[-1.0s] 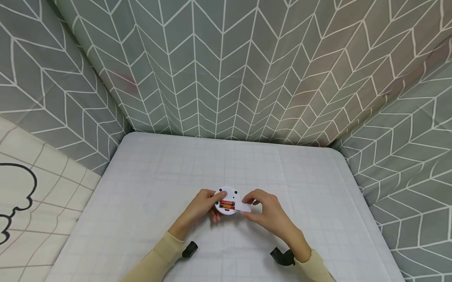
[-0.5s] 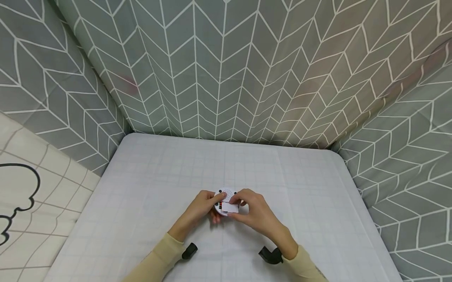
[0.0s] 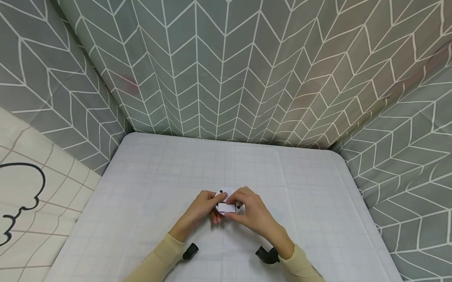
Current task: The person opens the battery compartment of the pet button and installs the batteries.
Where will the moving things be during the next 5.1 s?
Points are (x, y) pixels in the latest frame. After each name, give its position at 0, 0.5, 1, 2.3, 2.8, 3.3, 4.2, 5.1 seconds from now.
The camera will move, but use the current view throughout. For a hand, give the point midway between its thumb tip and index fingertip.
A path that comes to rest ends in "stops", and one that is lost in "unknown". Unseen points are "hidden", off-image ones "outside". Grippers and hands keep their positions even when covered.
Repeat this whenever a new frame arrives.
right hand: (225, 212) (226, 212) (228, 211) (227, 203) (229, 202) (230, 201) (229, 205) (232, 199)

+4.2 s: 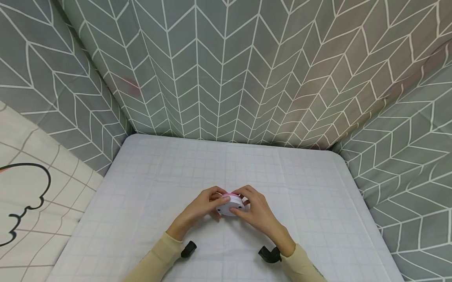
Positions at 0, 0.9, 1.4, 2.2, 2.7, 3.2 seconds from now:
left hand: (228, 200) (227, 198) (226, 199) (225, 204) (225, 206) (223, 209)

